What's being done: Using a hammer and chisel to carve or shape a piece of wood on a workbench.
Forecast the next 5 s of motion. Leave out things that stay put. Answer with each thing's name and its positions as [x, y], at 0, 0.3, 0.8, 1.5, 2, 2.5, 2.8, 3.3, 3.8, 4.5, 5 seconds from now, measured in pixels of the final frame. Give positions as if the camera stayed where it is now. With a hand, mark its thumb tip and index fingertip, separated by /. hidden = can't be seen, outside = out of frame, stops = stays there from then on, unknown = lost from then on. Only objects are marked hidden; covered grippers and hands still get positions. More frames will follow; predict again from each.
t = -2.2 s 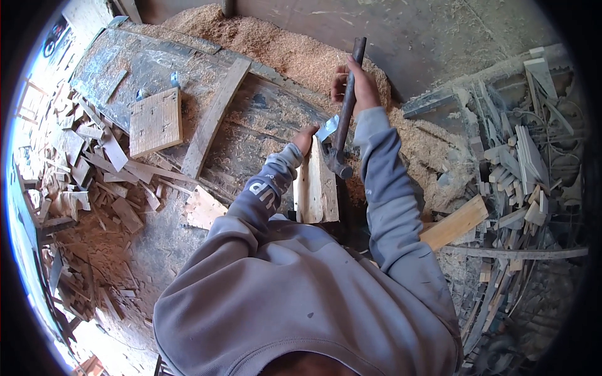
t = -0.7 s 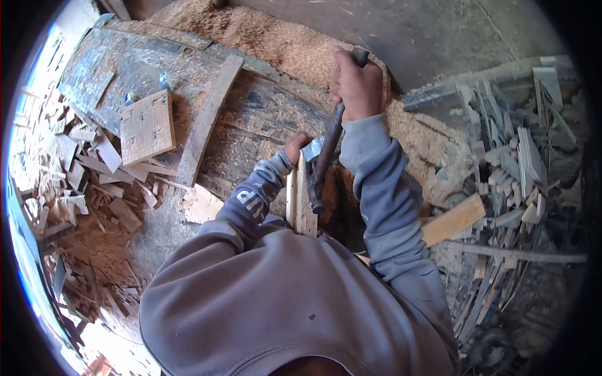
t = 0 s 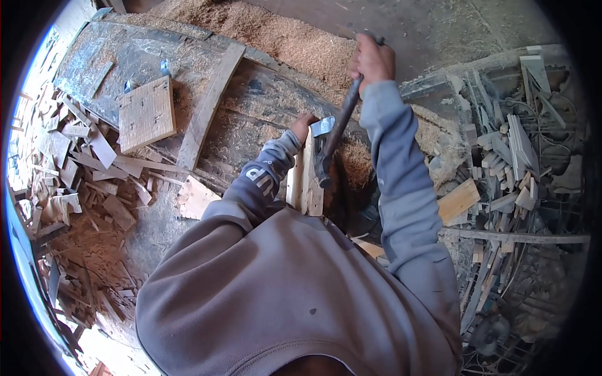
long metal-handled claw hammer: [344, 115] [347, 114] [342, 101] [369, 125] [372, 136] [343, 122] [352, 142] [323, 107] [336, 147] [370, 179] [299, 153]
square pale wooden block: [306, 177] [305, 176] [306, 178] [308, 180] [308, 182] [309, 176] [308, 172] [304, 168] [304, 174] [313, 183] [298, 160]
left hand: [312, 122]/[318, 121] [312, 123]/[317, 122] [314, 124]/[318, 121] [324, 131]/[327, 128] [326, 132]/[328, 128] [310, 120]/[314, 121] [313, 122]/[315, 122] [298, 119]/[300, 117] [302, 124]/[304, 121] [321, 130]/[321, 126] [289, 118]/[288, 116]
right hand: [360, 33]/[365, 48] [353, 36]/[362, 50] [353, 28]/[358, 39] [397, 50]/[398, 71] [413, 62]/[412, 88] [376, 30]/[378, 57] [409, 62]/[403, 91] [337, 15]/[342, 39] [387, 63]/[383, 99] [437, 113]/[423, 146] [309, 43]/[317, 75]

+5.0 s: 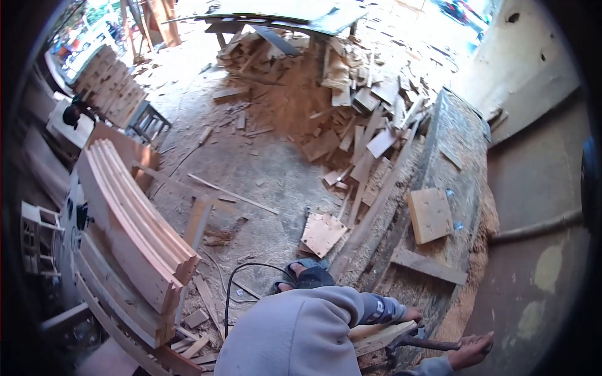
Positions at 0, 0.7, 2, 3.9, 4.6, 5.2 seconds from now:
long metal-handled claw hammer: [433, 345] [421, 338] [454, 348] [441, 375] [443, 352] [438, 343]
square pale wooden block: [380, 337] [377, 319] [383, 331] [365, 339] [358, 329] [343, 324]
left hand: [417, 326]/[417, 325] [414, 301]/[409, 304] [419, 321]/[421, 320] [408, 339]/[412, 336] [407, 317]/[404, 323] [390, 317]/[388, 321]
right hand: [495, 332]/[480, 341] [488, 321]/[470, 330] [501, 334]/[485, 343] [477, 375]/outside [493, 340]/[480, 344] [488, 332]/[477, 333]

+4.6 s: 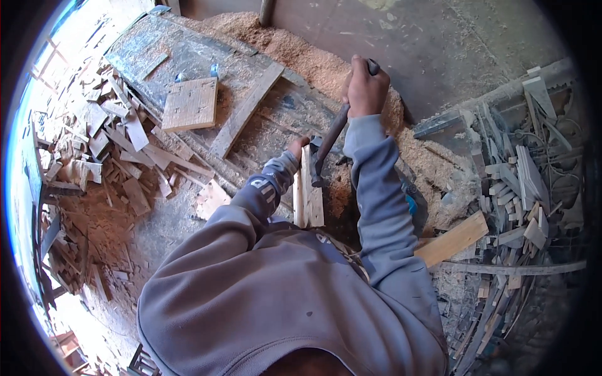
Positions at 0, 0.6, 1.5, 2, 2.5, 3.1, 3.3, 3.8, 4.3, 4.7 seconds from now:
long metal-handled claw hammer: [338, 126] [324, 130] [340, 128] [340, 99] [349, 109] [358, 120] [361, 123] [349, 101] [336, 92] [337, 92]
smaller claw hammer: hidden hidden hidden hidden [358, 180] [358, 180] [358, 180] [358, 180] [362, 180] [351, 152]
square pale wooden block: [308, 190] [300, 204] [309, 174] [304, 177] [304, 181] [302, 185] [302, 186] [317, 177] stops
left hand: [304, 138]/[312, 141] [301, 154]/[306, 157] [316, 122]/[324, 118] [329, 113]/[327, 121] [297, 110]/[289, 122] [325, 118]/[323, 134] [308, 100]/[322, 110] [356, 96]/[359, 106] [342, 72]/[349, 87] [342, 74]/[348, 89]
right hand: [356, 55]/[352, 73] [340, 59]/[335, 74] [364, 63]/[362, 92] [358, 39]/[351, 68] [346, 54]/[334, 61] [358, 56]/[348, 70] [380, 55]/[366, 63] [348, 188]/[358, 180] [369, 174]/[360, 178] [357, 142]/[356, 147]

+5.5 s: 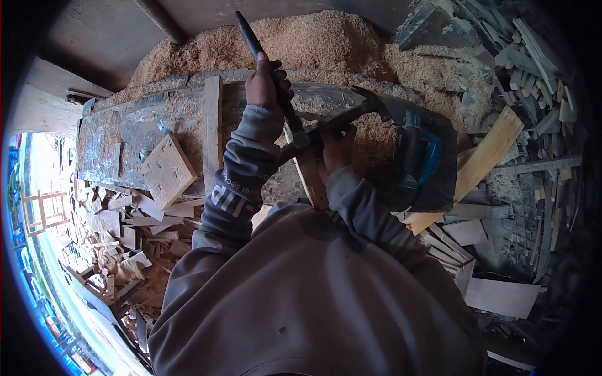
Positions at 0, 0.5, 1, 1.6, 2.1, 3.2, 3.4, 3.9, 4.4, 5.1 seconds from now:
long metal-handled claw hammer: [272, 81] [264, 89] [273, 78] [291, 87] [275, 85] [284, 67] [292, 64] [310, 74] [318, 86] [314, 107]
smaller claw hammer: [331, 126] [338, 127] [317, 122] [317, 122] hidden [323, 155] [335, 130] [352, 130] stops
left hand: [260, 54]/[279, 64] [247, 67]/[269, 81] [262, 62]/[281, 78] [312, 174]/[287, 142] [286, 98]/[284, 85] [296, 67]/[291, 73] [305, 68]/[303, 72] [321, 82]/[318, 79] [267, 80]/[297, 91] [307, 111]/[312, 112]
right hand: [318, 122]/[332, 125] [319, 127]/[331, 129] outside/[282, 3] [246, 21]/[256, 41] [326, 71]/[330, 71] [354, 161]/[366, 144] [348, 141]/[363, 126] [366, 12]/[356, 6] outside/[290, 1] outside/[291, 5]

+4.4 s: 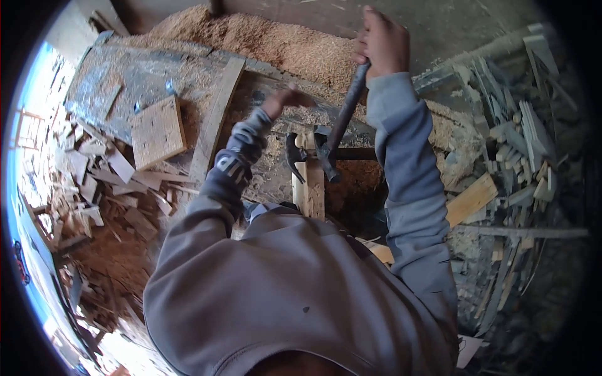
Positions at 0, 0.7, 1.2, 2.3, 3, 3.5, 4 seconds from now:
long metal-handled claw hammer: [350, 103] [351, 118] [358, 137] [316, 173] stops
square pale wooden block: [309, 179] [308, 181] [310, 178] [296, 187] [315, 201] [354, 245] [339, 226]
small shiny metal bracket: [323, 132] [323, 132] [323, 132] [326, 135] [353, 149] hidden hidden
left hand: [294, 82]/[313, 102] [312, 123]/[316, 125] [316, 132]/[316, 125] [278, 133]/[289, 145] [343, 142]/[349, 157] [407, 192]/[407, 207] [350, 169]/[358, 180]
right hand: [368, 13]/[362, 26] [381, 15]/[371, 32] [410, 54]/[399, 86] [329, 129]/[325, 131] [339, 151]/[342, 147] [449, 319]/[445, 329] [334, 216]/[335, 216]

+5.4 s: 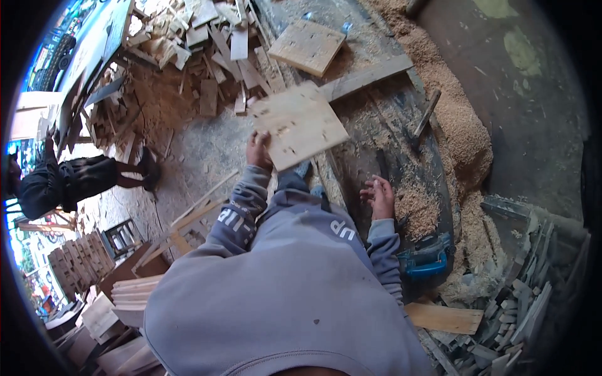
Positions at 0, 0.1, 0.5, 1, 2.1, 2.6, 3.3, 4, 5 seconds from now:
long metal-handled claw hammer: [384, 177] [384, 177] [384, 177] [384, 177] [385, 189] [383, 184] [415, 235] [431, 228] [477, 236]
square pale wooden block: [298, 124] [270, 122] [279, 143] stops
square wooden block with two metal brackets: [307, 47] [307, 47] [307, 47] [307, 47] [330, 27] [327, 129] [318, 160] [379, 178] [400, 185]
left hand: [264, 133]/[261, 128] [241, 136]/[240, 131] [237, 160]/[237, 164] [251, 192]/[252, 194] [330, 59]/[339, 55] [415, 120]/[425, 124] [300, 148]/[312, 154] [326, 161]/[315, 147] [382, 211]/[390, 183]
right hand: [376, 182]/[374, 178] [378, 186]/[374, 184] [378, 192]/[374, 191] [390, 199]/[386, 197] [381, 189]/[392, 187] [381, 193]/[390, 186] [412, 223]/[413, 220] [416, 215]/[418, 213] [513, 232]/[503, 228]

